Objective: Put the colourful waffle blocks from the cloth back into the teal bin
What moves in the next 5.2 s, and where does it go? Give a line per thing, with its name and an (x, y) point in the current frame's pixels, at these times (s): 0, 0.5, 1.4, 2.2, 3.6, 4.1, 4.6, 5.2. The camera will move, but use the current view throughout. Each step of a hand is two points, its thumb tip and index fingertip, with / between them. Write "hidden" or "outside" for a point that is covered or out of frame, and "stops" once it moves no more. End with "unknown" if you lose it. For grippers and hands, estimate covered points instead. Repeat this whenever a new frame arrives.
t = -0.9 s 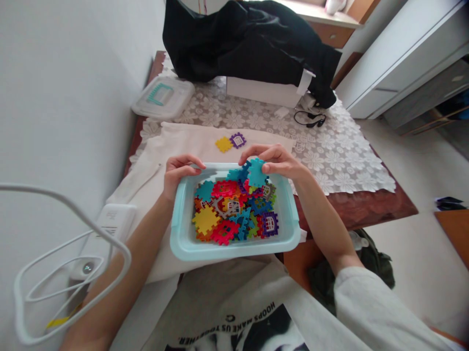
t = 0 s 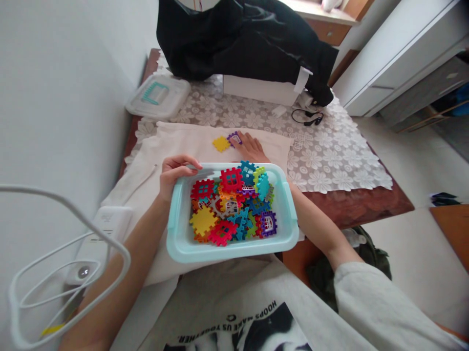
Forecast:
teal plastic bin: (232, 212) (232, 212) (235, 211) (233, 212) (233, 206) (231, 187) (231, 189) (231, 191)
yellow and purple waffle blocks: (228, 141) (224, 145) (214, 148) (233, 200) (215, 210) (212, 174) (212, 174) hidden
pile of colourful waffle blocks: (233, 208) (233, 208) (234, 209) (233, 213) (234, 208) (233, 172) stops
right hand: (234, 163)/(230, 143) (233, 166)/(226, 154) (218, 155)/(215, 147) (243, 209)/(222, 182) (282, 183)/(251, 185) (293, 130)/(255, 162) (296, 139)/(259, 162) (297, 143)/(266, 166)

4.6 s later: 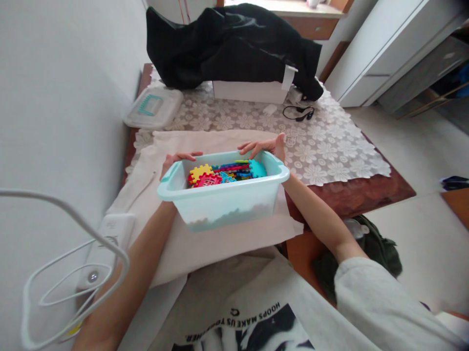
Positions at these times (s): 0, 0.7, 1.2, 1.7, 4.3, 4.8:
teal plastic bin: (225, 189) (225, 191) (239, 188) (243, 187) (221, 157) (224, 154)
pile of colourful waffle blocks: (226, 174) (226, 175) (235, 172) (237, 169) hidden hidden
left hand: (171, 148)/(189, 163) (158, 151)/(190, 154) (167, 181)/(200, 146) (201, 185)/(199, 148) (191, 157)/(201, 163) (193, 156)/(188, 148)
right hand: (281, 136)/(251, 161) (283, 140)/(257, 164) (295, 133)/(266, 160) (295, 128)/(263, 153) (261, 135)/(248, 148) (267, 172)/(253, 133)

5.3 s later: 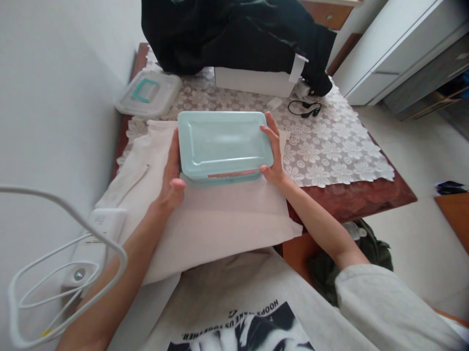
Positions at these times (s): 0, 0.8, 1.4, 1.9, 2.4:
teal plastic bin: (225, 147) (222, 140) (220, 139) stops
left hand: (180, 181)/(179, 129) (214, 172)/(189, 142) (211, 179)/(185, 142) unknown
right hand: (262, 174)/(258, 126) (252, 168)/(263, 117) (251, 177)/(267, 116) (256, 187)/(275, 120) (256, 168)/(263, 118)

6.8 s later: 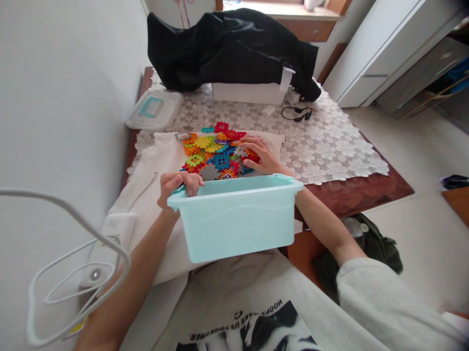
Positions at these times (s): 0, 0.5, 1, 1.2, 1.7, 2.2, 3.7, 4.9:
teal plastic bin: (237, 215) (231, 209) (227, 216) (235, 228) (228, 223) (233, 225) (234, 216) (228, 211)
left hand: (172, 175)/(186, 195) (164, 187)/(186, 198) (191, 189)/(192, 175) (194, 192)/(215, 172) (189, 186)/(200, 168) (192, 192)/(204, 188) (193, 185)/(201, 180) (195, 192)/(181, 178)
right hand: (243, 163)/(235, 150) (250, 176)/(242, 170) (246, 180)/(233, 175) (244, 159)/(237, 157) (246, 155)/(242, 147) (243, 157)/(240, 149) (242, 162)/(240, 164) (250, 177)/(249, 178)

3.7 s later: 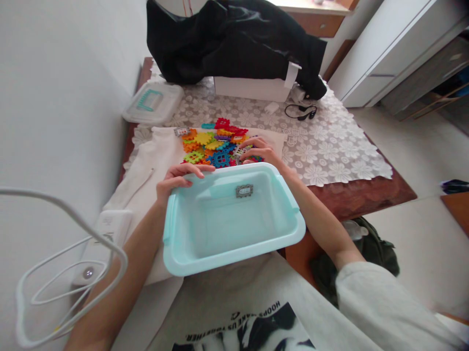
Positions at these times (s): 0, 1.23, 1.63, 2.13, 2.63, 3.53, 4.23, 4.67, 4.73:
teal plastic bin: (232, 217) (226, 212) (226, 207) (226, 208) (238, 220) (239, 216) (230, 221) (234, 220) (234, 220)
left hand: (191, 184)/(199, 179) (192, 191)/(178, 177) (183, 170)/(178, 167) (180, 160)/(178, 159) (193, 177)/(208, 164) (197, 185)/(212, 177) (195, 177)/(206, 175) stops
right hand: (242, 161)/(240, 163) (250, 178)/(249, 178) (250, 172)/(247, 172) (251, 171)/(248, 171) (258, 141)/(248, 143) (246, 159)/(242, 145) (246, 155)/(245, 153) stops

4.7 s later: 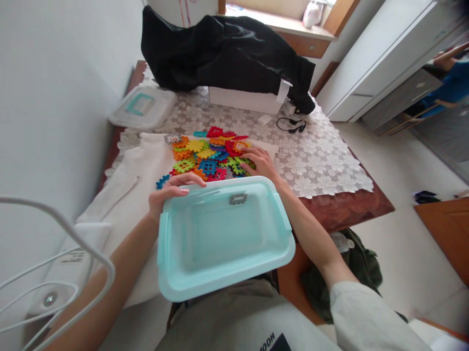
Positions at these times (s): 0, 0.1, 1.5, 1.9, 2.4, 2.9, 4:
orange and green waffle blocks: (241, 147) (242, 149) (241, 203) (208, 220) stops
blue waffle block: hidden hidden hidden hidden hidden (261, 159) (283, 162)
right hand: (239, 164)/(238, 160) (240, 164)/(238, 160) (265, 166)/(253, 172) (236, 169)/(236, 164) (232, 171)/(237, 167) (247, 154)/(257, 162) (305, 136)/(279, 153)

